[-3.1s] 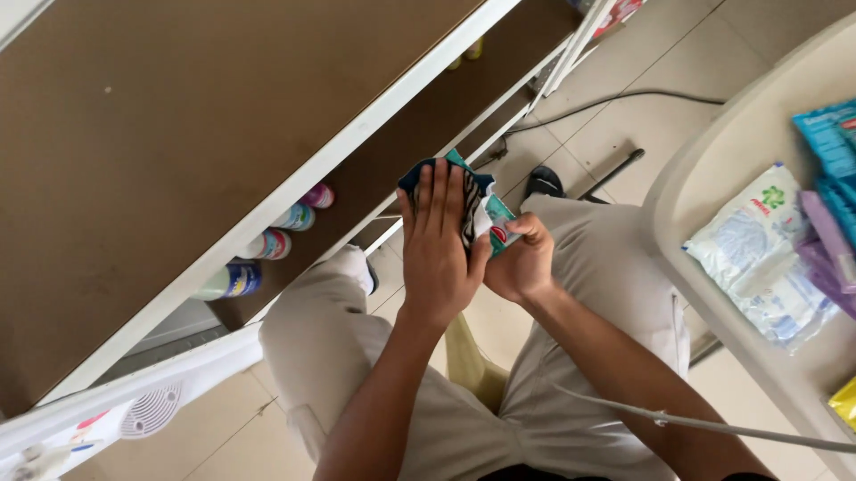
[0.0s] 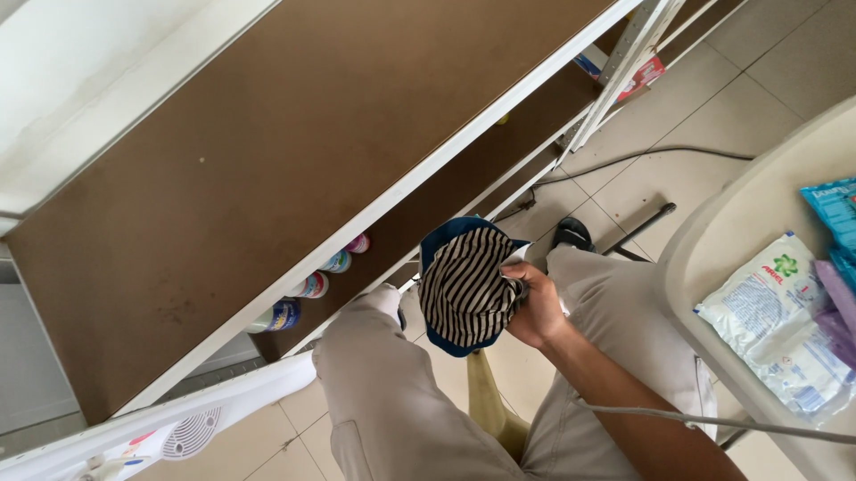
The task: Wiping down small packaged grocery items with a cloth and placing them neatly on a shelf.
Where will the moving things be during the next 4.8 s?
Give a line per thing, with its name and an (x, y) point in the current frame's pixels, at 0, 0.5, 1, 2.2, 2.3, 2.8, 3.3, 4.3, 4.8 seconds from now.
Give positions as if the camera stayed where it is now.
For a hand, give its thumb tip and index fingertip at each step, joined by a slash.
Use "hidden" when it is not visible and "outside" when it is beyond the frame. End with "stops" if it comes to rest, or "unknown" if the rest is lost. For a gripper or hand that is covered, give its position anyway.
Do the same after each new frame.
striped cloth with navy edge: (468, 285) (463, 290) (477, 269) (485, 238) (498, 253) (495, 237) (482, 234) (474, 228) (478, 235)
teal Colgate toothpaste sachet: hidden hidden hidden (540, 268) (503, 218) (507, 206) (532, 258) (520, 256) (518, 243)
right hand: (511, 266)/(490, 274) (506, 271)/(485, 278) (524, 260)/(490, 248) (571, 240)/(515, 238) (572, 239)/(530, 236) (563, 235)/(529, 229) (547, 240)/(520, 242) (557, 216)/(496, 238) (581, 210)/(505, 220)

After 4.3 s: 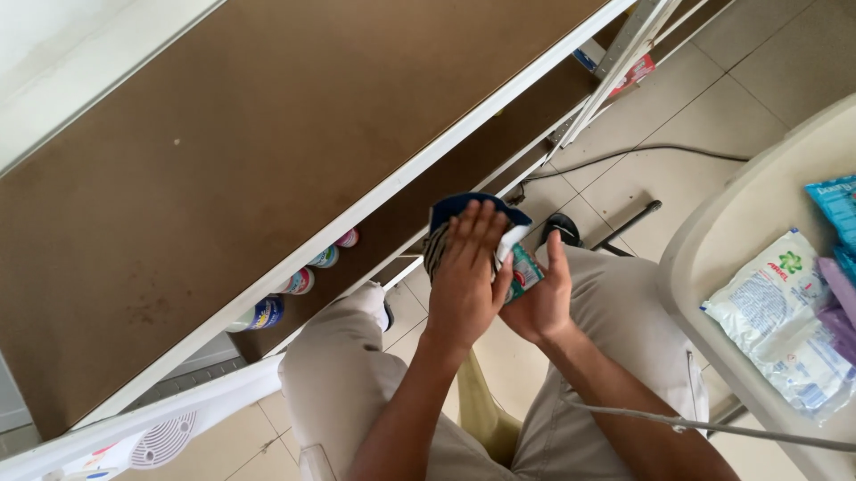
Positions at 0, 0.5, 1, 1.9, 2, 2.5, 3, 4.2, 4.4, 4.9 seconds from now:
striped cloth with navy edge: (472, 234) (476, 241) (499, 260) (484, 251) (491, 252) (495, 259) (483, 252) (501, 258) (497, 245) (510, 267)
teal Colgate toothpaste sachet: (520, 265) (519, 251) (488, 215) (514, 234) (482, 210) (521, 222) (522, 228) (515, 216) (484, 201) (495, 214)
left hand: (510, 255)/(504, 214) (513, 264)/(513, 236) (539, 298)/(551, 265) (520, 280)/(528, 257) (529, 284)/(537, 255) (542, 300)/(542, 275) (523, 286)/(522, 267) (543, 308)/(548, 269) (545, 294)/(549, 240) (556, 297)/(550, 242)
right hand: (560, 224)/(496, 246) (585, 217)/(505, 226) (575, 221)/(503, 237) (596, 212)/(498, 225) (579, 221)/(489, 233) (602, 202)/(512, 217) (573, 227)/(518, 193) (605, 216)/(508, 214) (575, 244)/(497, 235) (571, 229)/(513, 232)

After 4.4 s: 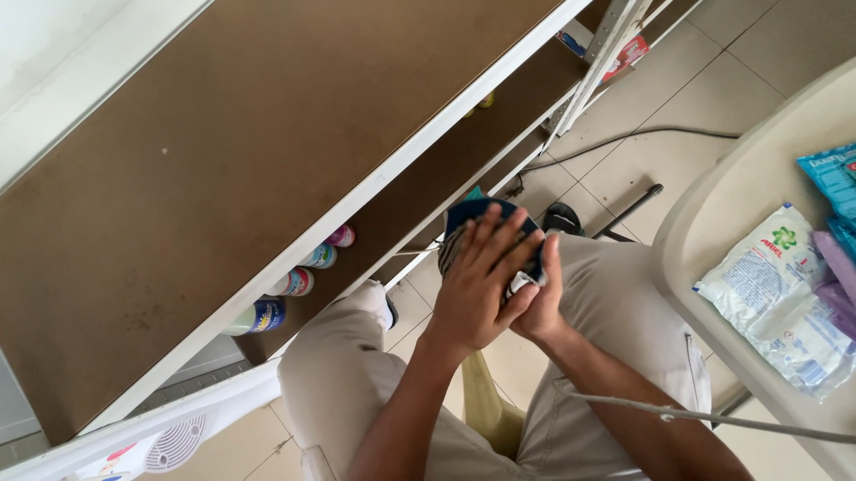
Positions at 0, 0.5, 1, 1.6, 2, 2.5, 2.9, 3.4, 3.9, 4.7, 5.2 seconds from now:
striped cloth with navy edge: (488, 240) (502, 262) (487, 232) (486, 234) (470, 228) (502, 262) (511, 261) (498, 245) (468, 213) (470, 234) (483, 249)
teal Colgate toothpaste sachet: (475, 196) (488, 209) (524, 244) (516, 225) (515, 268) (505, 204) (506, 202) (493, 202) (503, 272) (519, 264) (478, 200)
left hand: (538, 287)/(540, 233) (550, 290)/(542, 234) (512, 235)/(473, 181) (503, 242)/(474, 200) (494, 234)/(460, 184) (556, 288)/(543, 231) (543, 270)/(534, 225) (542, 269)/(513, 217) (494, 222)/(482, 180) (512, 257)/(516, 234) (533, 283)/(539, 266)
right hand: (568, 236)/(490, 230) (566, 220)/(507, 226) (525, 243)/(505, 235) (539, 256)/(514, 248) (507, 248)/(488, 254) (580, 218)/(525, 217) (576, 207)/(507, 206) (558, 225)/(516, 231) (554, 234)/(471, 230) (557, 217)/(477, 224) (570, 208)/(499, 215)

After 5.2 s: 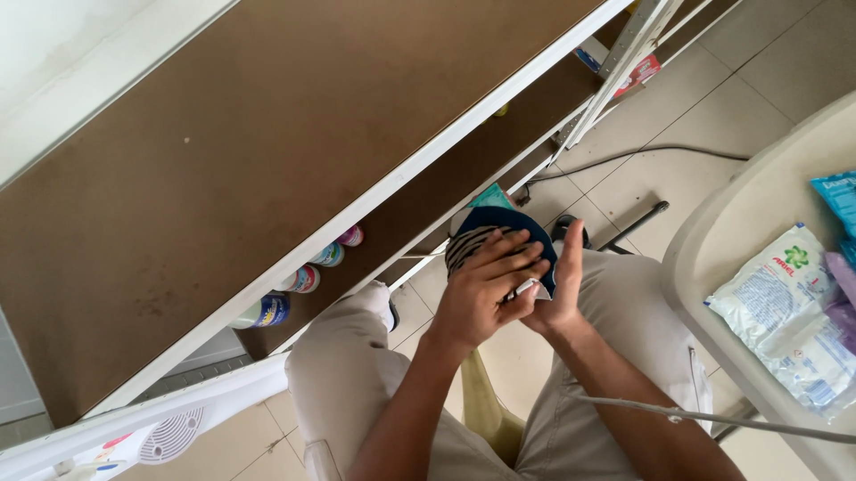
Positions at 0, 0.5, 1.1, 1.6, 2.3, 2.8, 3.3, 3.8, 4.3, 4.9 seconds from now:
striped cloth with navy edge: (495, 250) (481, 238) (484, 245) (483, 251) (496, 261) (468, 214) (471, 235) (455, 237) (448, 264) (447, 273)
teal Colgate toothpaste sachet: (494, 200) (513, 226) (509, 226) (519, 222) (524, 218) (509, 273) (504, 273) (500, 273) stops
left hand: (544, 285)/(550, 268) (515, 265)/(536, 248) (517, 274)/(539, 259) (517, 284)/(537, 274) (537, 297)/(561, 268) (495, 217)/(482, 178) (538, 259)/(533, 203) (460, 206)/(442, 199) (478, 241)/(459, 227) (467, 241)/(458, 229)
right hand: (584, 212)/(513, 217) (587, 218)/(497, 217) (589, 225)/(502, 226) (612, 207)/(517, 211) (616, 218)/(533, 219) (562, 245)/(484, 242) (577, 240)/(502, 227) (553, 237)/(478, 244) (561, 222)/(490, 225) (545, 228)/(482, 228)

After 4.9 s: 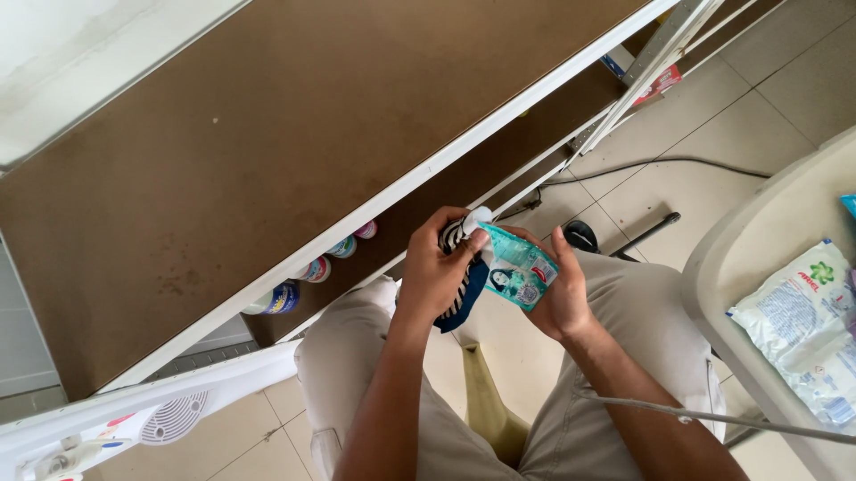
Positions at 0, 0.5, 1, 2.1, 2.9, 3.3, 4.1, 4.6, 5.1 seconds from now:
striped cloth with navy edge: (463, 267) (451, 258) (514, 282) (547, 267) (545, 266) (524, 243) (517, 239) (519, 240) (532, 250)
teal Colgate toothpaste sachet: (514, 266) (492, 242) (541, 235) (545, 215) (537, 222) (551, 255) (556, 267) (563, 280) (540, 209)
left hand: (486, 236)/(476, 223) (456, 224)/(450, 223) (553, 297)/(567, 267) (590, 320)/(574, 253) (580, 304)/(572, 254) (551, 267)/(541, 217) (547, 258)/(537, 209) (555, 272)/(542, 220) (569, 296)/(573, 241)
right hand: (564, 227)/(499, 225) (562, 227)/(534, 222) (587, 210)/(532, 220) (593, 233)/(544, 182) (593, 233)/(541, 188) (583, 242)/(549, 232) (597, 233)/(531, 226) (570, 249)/(542, 215) (615, 195)/(528, 186)

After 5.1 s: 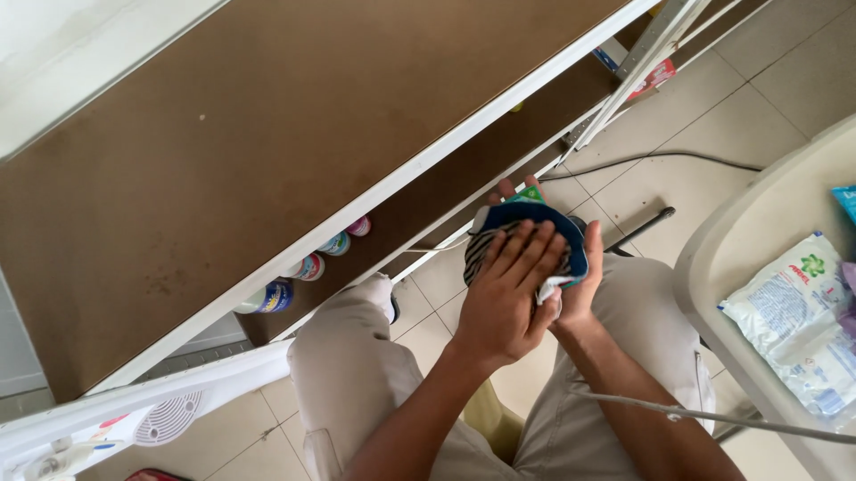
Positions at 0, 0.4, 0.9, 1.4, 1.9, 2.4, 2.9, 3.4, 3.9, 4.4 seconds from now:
striped cloth with navy edge: (524, 246) (507, 233) (511, 243) (515, 250) (508, 250) (518, 255) (500, 251) (514, 256) (494, 226) (528, 262)
teal Colgate toothpaste sachet: (531, 204) (535, 218) (540, 233) (536, 220) (538, 226) (516, 205) (542, 237) (548, 228) (534, 292) (526, 210)
left hand: (562, 292)/(565, 236) (559, 284)/(562, 228) (548, 294)/(566, 253) (538, 302)/(556, 285) (531, 289)/(546, 268) (545, 309)/(560, 285) (522, 292)/(531, 274) (540, 306)/(551, 282) (533, 246)/(535, 192) (580, 308)/(567, 242)
right hand: (606, 189)/(519, 182) (594, 210)/(513, 213) (589, 219)/(504, 194) (602, 214)/(513, 187) (598, 217)/(508, 193) (589, 223)/(503, 200) (590, 218)/(519, 182) (620, 198)/(517, 175) (581, 243)/(493, 237) (600, 225)/(521, 188)

